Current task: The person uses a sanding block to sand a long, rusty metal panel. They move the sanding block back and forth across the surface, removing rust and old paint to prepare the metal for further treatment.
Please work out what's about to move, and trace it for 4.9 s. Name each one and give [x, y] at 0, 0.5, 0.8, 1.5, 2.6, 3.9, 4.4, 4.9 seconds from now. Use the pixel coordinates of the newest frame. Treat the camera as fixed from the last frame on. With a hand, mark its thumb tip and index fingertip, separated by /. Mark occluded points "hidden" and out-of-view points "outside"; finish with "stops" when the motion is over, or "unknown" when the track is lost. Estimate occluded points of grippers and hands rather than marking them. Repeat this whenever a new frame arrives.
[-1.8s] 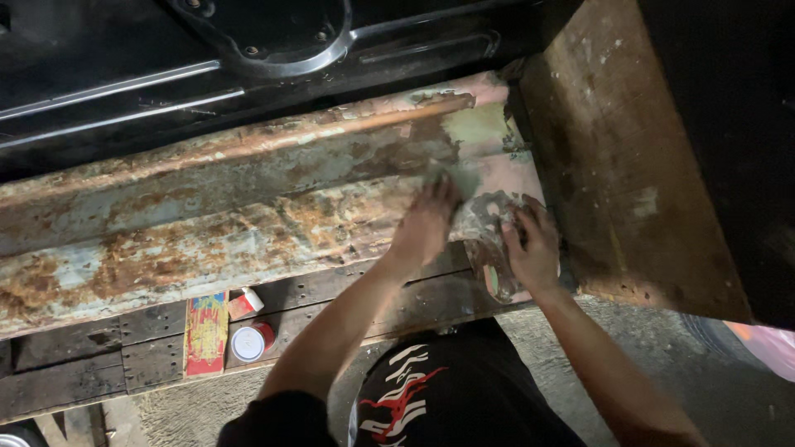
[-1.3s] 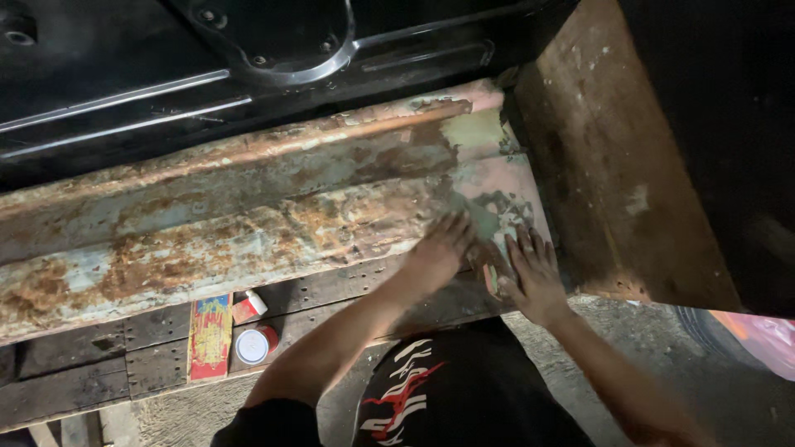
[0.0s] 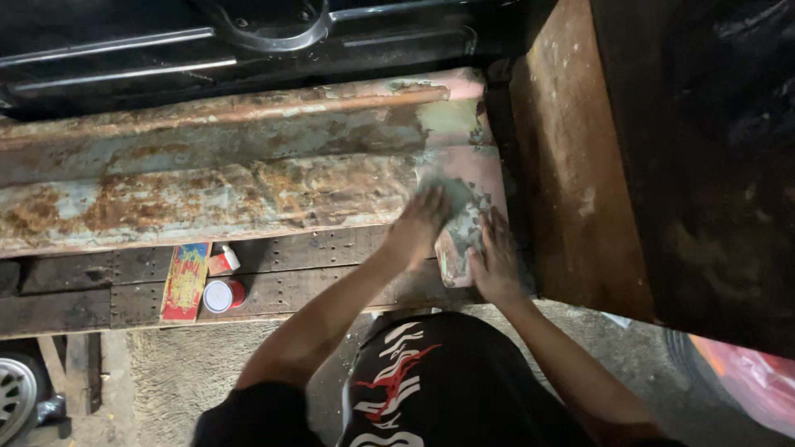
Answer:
gray-green sandpaper: [445, 195] [450, 226] [460, 173] [460, 181] [480, 201] [464, 205] [470, 200] [477, 213]
left hand: [429, 226]/[449, 198] [436, 259]/[454, 232] [467, 200]/[468, 175] [467, 209]/[469, 185] [392, 194]/[389, 155] [393, 190]/[380, 154] stops
right hand: [470, 247]/[485, 211] [470, 250]/[486, 212] [470, 247]/[497, 213] [475, 242]/[495, 203] [468, 217]/[477, 178] [445, 224]/[448, 193] [447, 215]/[449, 194] [450, 234]/[454, 197]

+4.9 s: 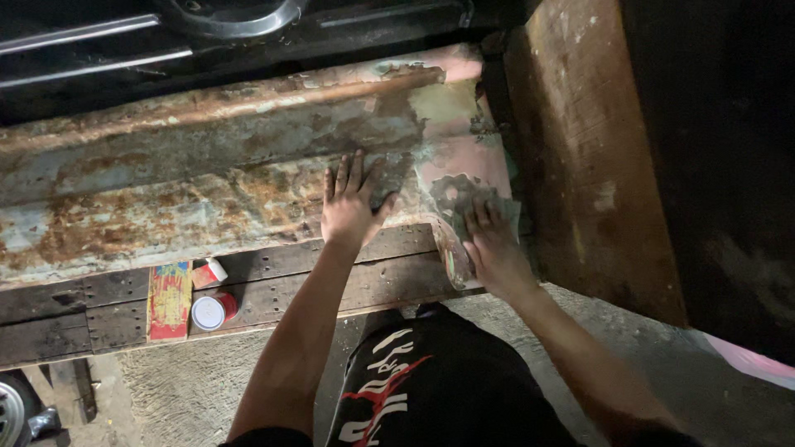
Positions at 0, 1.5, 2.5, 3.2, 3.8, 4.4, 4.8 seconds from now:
gray-green sandpaper: [492, 217] [482, 201] [477, 196] [458, 197] [462, 182] [468, 167] [462, 190]
right hand: [463, 241]/[466, 202] [504, 198]/[499, 192] [472, 220]/[474, 183] [463, 232]/[459, 204] [462, 202]/[450, 181] [462, 189]/[459, 168] [466, 211]/[457, 177]

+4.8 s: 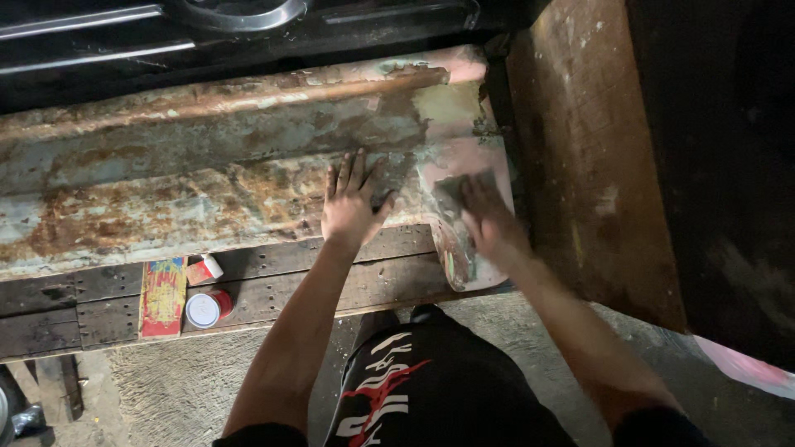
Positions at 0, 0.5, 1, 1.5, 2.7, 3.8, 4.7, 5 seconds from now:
gray-green sandpaper: [466, 190] [469, 195] [478, 205] [478, 198] [489, 179] [492, 164] [497, 174] [496, 199]
left hand: [394, 195]/[379, 158] [394, 195]/[378, 158] [393, 195]/[377, 158] [393, 196]/[379, 159] [424, 231]/[430, 187] [441, 229]/[436, 184] [460, 227]/[461, 179] [463, 227]/[468, 182]
right hand: [470, 211]/[462, 178] [468, 219]/[469, 189] [474, 224]/[475, 192] [468, 221]/[465, 193] [486, 203]/[492, 200] [483, 177]/[492, 155] [490, 190]/[494, 209] [487, 208]/[490, 188]

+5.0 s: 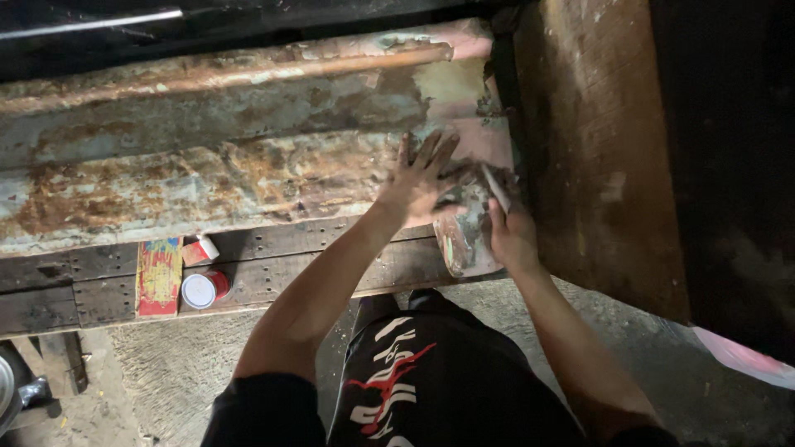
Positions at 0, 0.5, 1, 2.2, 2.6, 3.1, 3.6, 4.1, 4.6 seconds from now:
gray-green sandpaper: [499, 185] [479, 206] [477, 226] [472, 162] [466, 185] [470, 181] [492, 200] [480, 197] [485, 199]
left hand: [464, 214]/[470, 166] [431, 227]/[445, 183] [389, 198]/[378, 152] [386, 195]/[375, 148] [386, 200]/[376, 153] stops
right hand: [490, 194]/[494, 173] [474, 230]/[479, 198] [486, 255]/[475, 221] [467, 178]/[475, 159] [461, 212]/[468, 180] [474, 210]/[471, 179] [486, 230]/[484, 193] [484, 221]/[471, 196] [484, 221]/[483, 191]

